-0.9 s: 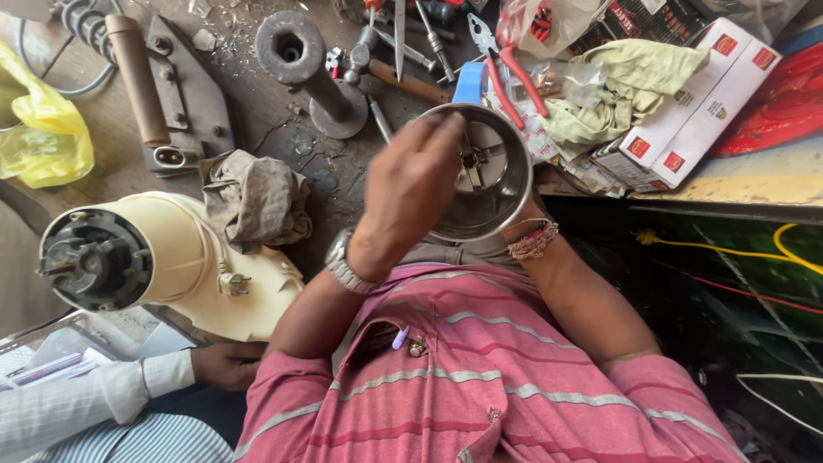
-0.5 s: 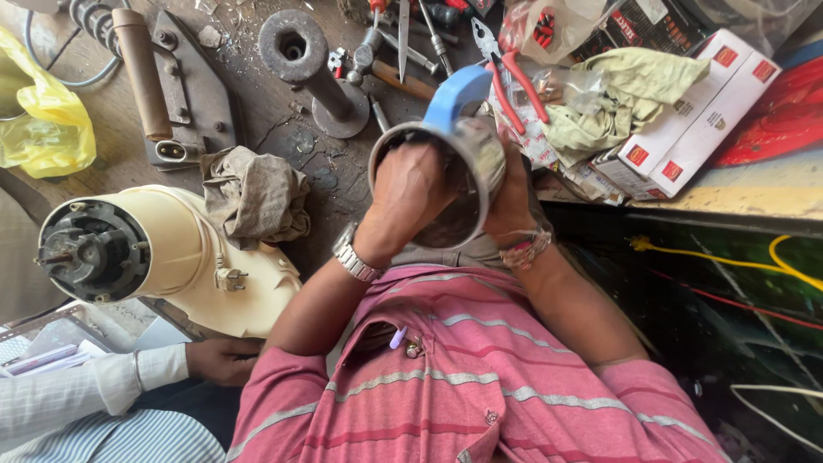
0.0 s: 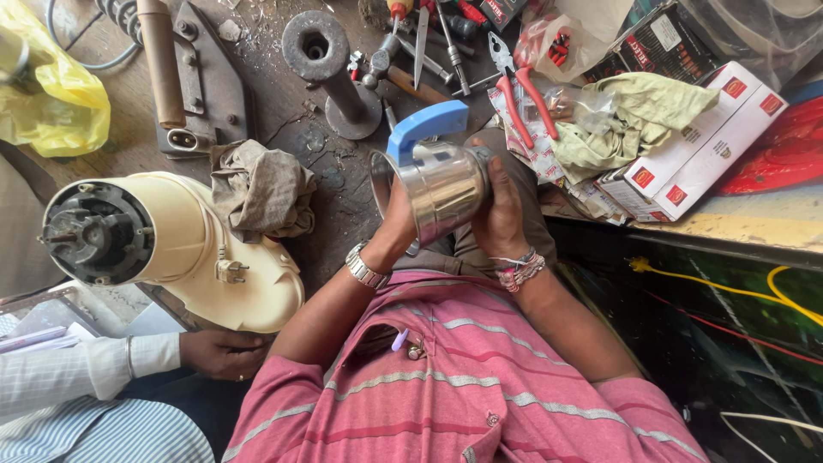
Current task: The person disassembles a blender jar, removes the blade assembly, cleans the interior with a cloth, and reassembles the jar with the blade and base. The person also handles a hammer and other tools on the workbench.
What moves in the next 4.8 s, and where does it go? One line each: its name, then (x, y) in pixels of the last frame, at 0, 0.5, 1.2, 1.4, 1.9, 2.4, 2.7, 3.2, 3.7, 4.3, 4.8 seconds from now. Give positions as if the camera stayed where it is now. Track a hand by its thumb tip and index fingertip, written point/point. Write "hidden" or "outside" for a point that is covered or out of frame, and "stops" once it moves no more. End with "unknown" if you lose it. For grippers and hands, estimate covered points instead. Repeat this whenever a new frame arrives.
steel blender jar with blue handle: (435, 189) (425, 201) (418, 207) (421, 205) (422, 208) (427, 205) (425, 211) (437, 206) (473, 178) (472, 179) (458, 178)
left hand: (412, 160)/(439, 157) (464, 219)/(460, 186) (402, 185)/(439, 180) (409, 183)/(445, 178) (417, 192)/(449, 187) (423, 187)/(445, 181) (410, 188)/(440, 185) (440, 220)/(443, 205) (403, 196)/(395, 199) (478, 189)/(478, 178) (477, 174)/(469, 179)
right hand: (500, 161)/(471, 144) (490, 167)/(456, 164) (481, 176)/(460, 158) (485, 173)/(463, 156) (486, 176)/(463, 156) (490, 175)/(464, 159) (482, 177)/(461, 164) (498, 171)/(459, 164) (483, 168)/(462, 149) (463, 176)/(459, 148) (500, 163)/(481, 145)

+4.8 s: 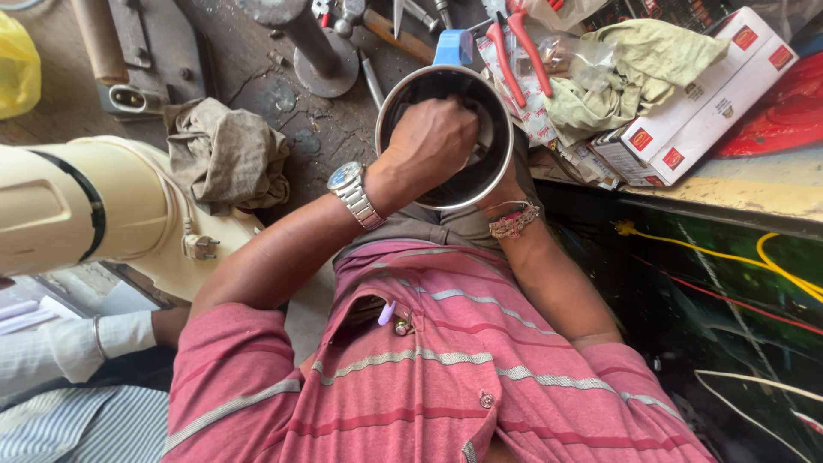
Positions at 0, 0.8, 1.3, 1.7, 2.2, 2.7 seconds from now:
steel blender jar with blue handle: (445, 138) (446, 144) (449, 143) (449, 144) (448, 149) (436, 153)

